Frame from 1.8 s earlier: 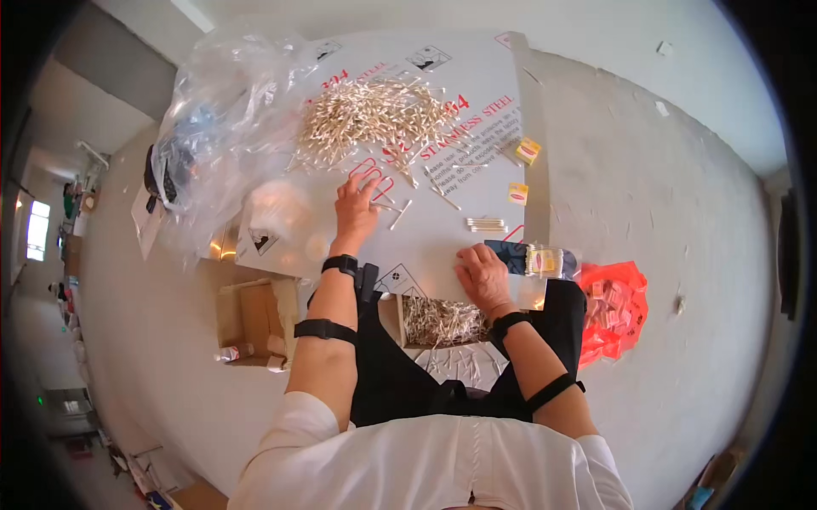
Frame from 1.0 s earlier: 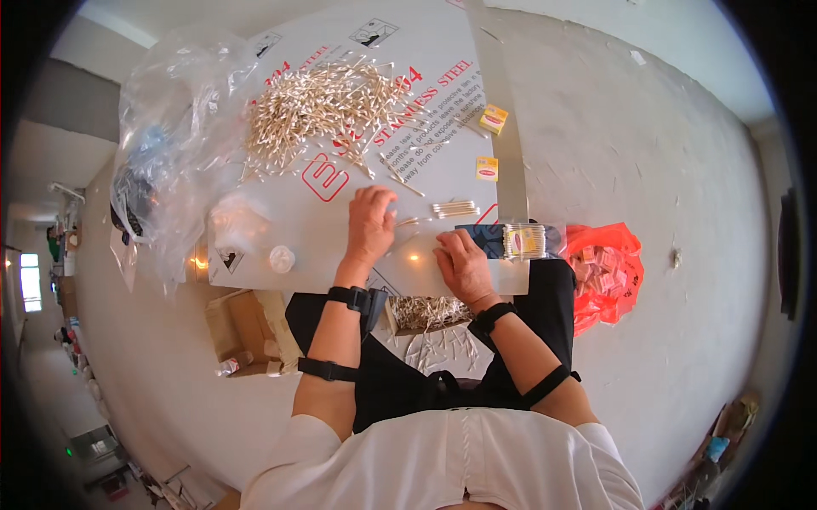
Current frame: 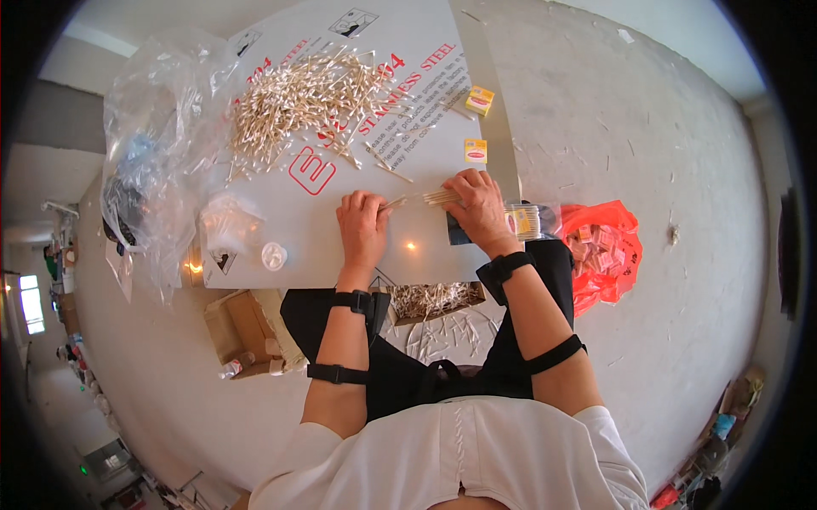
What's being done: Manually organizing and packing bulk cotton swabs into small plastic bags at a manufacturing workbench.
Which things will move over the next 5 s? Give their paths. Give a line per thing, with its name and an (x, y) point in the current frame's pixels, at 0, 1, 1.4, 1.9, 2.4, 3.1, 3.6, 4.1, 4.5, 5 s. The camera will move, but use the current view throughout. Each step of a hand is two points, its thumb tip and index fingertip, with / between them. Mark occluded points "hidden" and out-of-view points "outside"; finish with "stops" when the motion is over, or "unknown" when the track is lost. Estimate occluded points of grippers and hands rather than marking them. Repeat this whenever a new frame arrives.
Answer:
bunch of cotton swabs: (442, 196) (440, 212) (443, 213) (444, 212) (440, 213) (452, 208) (466, 208) (460, 208) (461, 204) (462, 199)
left hand: (387, 212)/(385, 204) (417, 216)/(402, 183) (430, 203)/(419, 170) (397, 201)/(372, 173) (395, 176)/(389, 158) (439, 201)/(434, 178) (466, 235)/(445, 189) (440, 192)/(416, 164) (446, 189)/(436, 166) (444, 188)/(430, 166)
right hand: (448, 207)/(447, 189) (451, 235)/(457, 216) (448, 236)/(453, 217) (457, 231)/(467, 202) (455, 232)/(462, 206) (471, 223)/(476, 196) (482, 208)/(486, 185) (475, 187)/(477, 167) (460, 191)/(460, 173) (464, 190)/(469, 174)

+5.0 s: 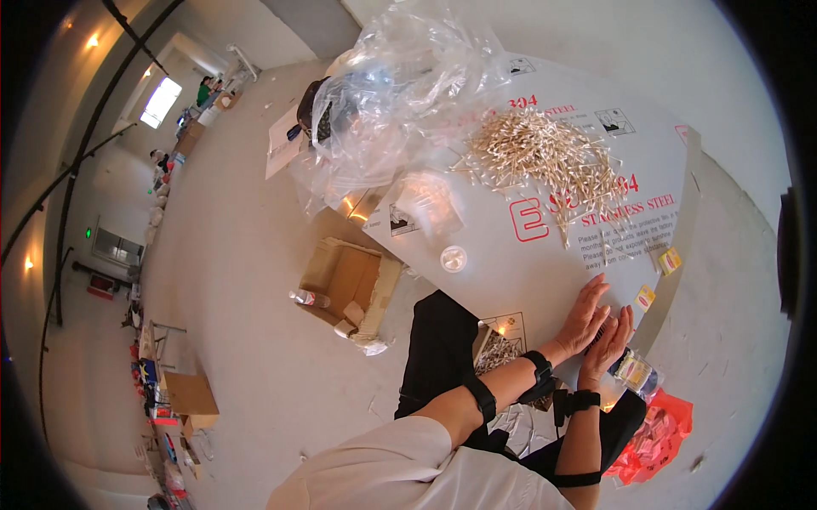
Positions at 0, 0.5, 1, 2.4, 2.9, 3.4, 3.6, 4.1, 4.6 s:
bunch of cotton swabs: (609, 325) (612, 322) (589, 328) (588, 324) (584, 325) (597, 326) (597, 323) (592, 326) (591, 319)
left hand: (606, 308)/(607, 284) (609, 311)/(612, 288) (560, 265)/(563, 249) (575, 257)/(581, 252) (590, 290)/(592, 286) (589, 323)/(600, 294) (590, 324)/(602, 284) (582, 309)/(583, 272) (578, 284)/(582, 261)
right hand: (615, 319)/(624, 309) (610, 318)/(619, 307) (601, 340)/(616, 322) (592, 337)/(609, 320) unknown

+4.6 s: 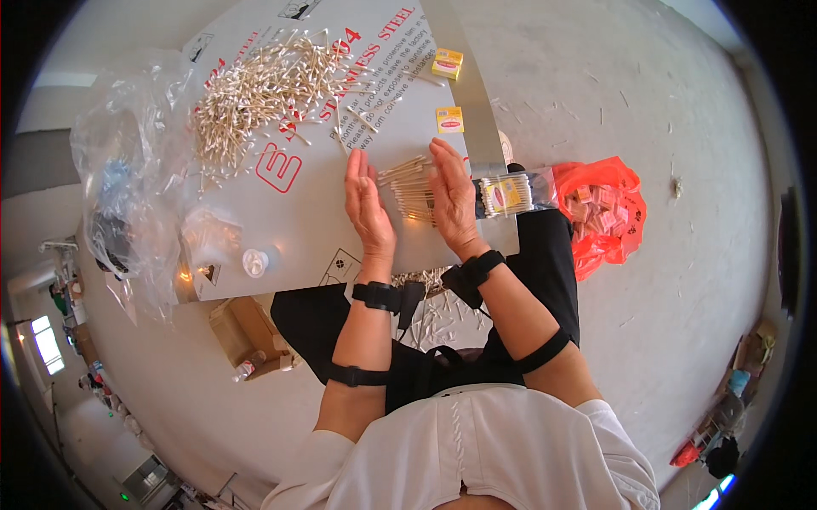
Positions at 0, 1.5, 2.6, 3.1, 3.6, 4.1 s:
left hand: (362, 176)/(354, 150) (389, 181)/(387, 177) (389, 199)/(390, 193) (393, 194)/(393, 192) (391, 183)/(387, 179) (399, 174)/(397, 165)
right hand: (434, 172)/(432, 148) (460, 195)/(460, 184) (430, 265)/(436, 258) (429, 267)/(432, 266) (428, 259)/(438, 258) (432, 246)/(438, 247)

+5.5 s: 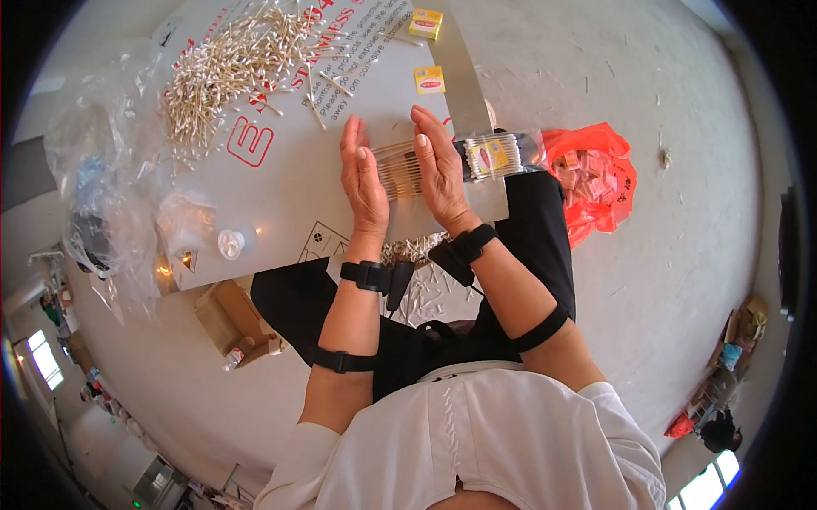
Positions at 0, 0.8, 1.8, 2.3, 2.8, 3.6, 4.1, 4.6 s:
bunch of cotton swabs: (398, 170) (407, 173) (420, 170) (413, 173) stops
left hand: (358, 148)/(351, 118) (389, 175)/(364, 135) (422, 197)/(407, 149) (404, 168)/(366, 129) (432, 221)/(425, 169) (399, 206)/(397, 187) (437, 227)/(425, 172) (375, 156)/(359, 124)
right hand: (419, 136)/(413, 113) (436, 192)/(430, 191) (453, 157)/(445, 139) (453, 142)/(436, 120) (458, 152)/(441, 130) (440, 183)/(445, 183) (457, 173)/(456, 168) (439, 151)/(440, 123)

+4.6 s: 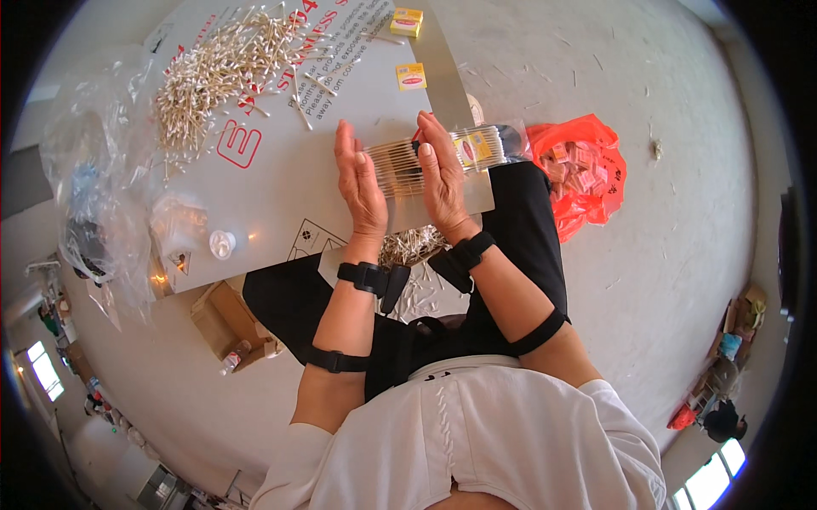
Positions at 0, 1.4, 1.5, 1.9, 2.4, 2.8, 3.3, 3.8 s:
left hand: (359, 152)/(343, 122) (414, 186)/(390, 134) (414, 183)/(388, 133) (420, 203)/(391, 154) unknown
right hand: (422, 145)/(423, 118) (445, 160)/(443, 155) (443, 169)/(442, 162) (435, 183)/(433, 172) (432, 182)/(429, 173) (430, 178)/(428, 170) (429, 171)/(427, 157) (426, 166)/(421, 152)

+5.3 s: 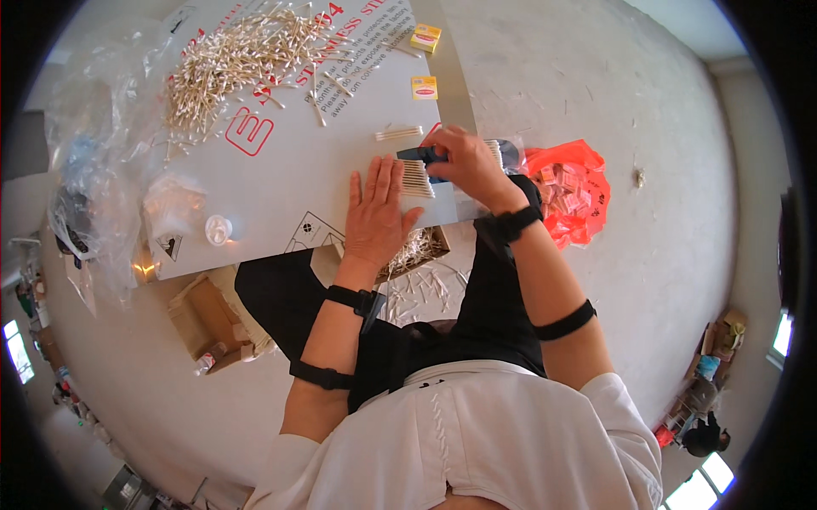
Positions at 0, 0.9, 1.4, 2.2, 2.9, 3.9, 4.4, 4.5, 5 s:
bunch of cotton swabs: (411, 178) (416, 171) (416, 172) (423, 168) hidden (444, 162) (467, 162) (472, 160) (484, 160)
small clear plastic bag with yellow label: (493, 154) (493, 154) (493, 154) (493, 154) hidden (473, 160) (480, 161) (477, 160) (491, 159)
left hand: (417, 208)/(397, 161) (422, 203)/(395, 158) (388, 158)/(387, 136) (436, 207)/(413, 157) unknown
right hand: (432, 172)/(427, 145) (436, 157)/(437, 134) (441, 151)/(432, 132) (440, 185)/(432, 148) unknown

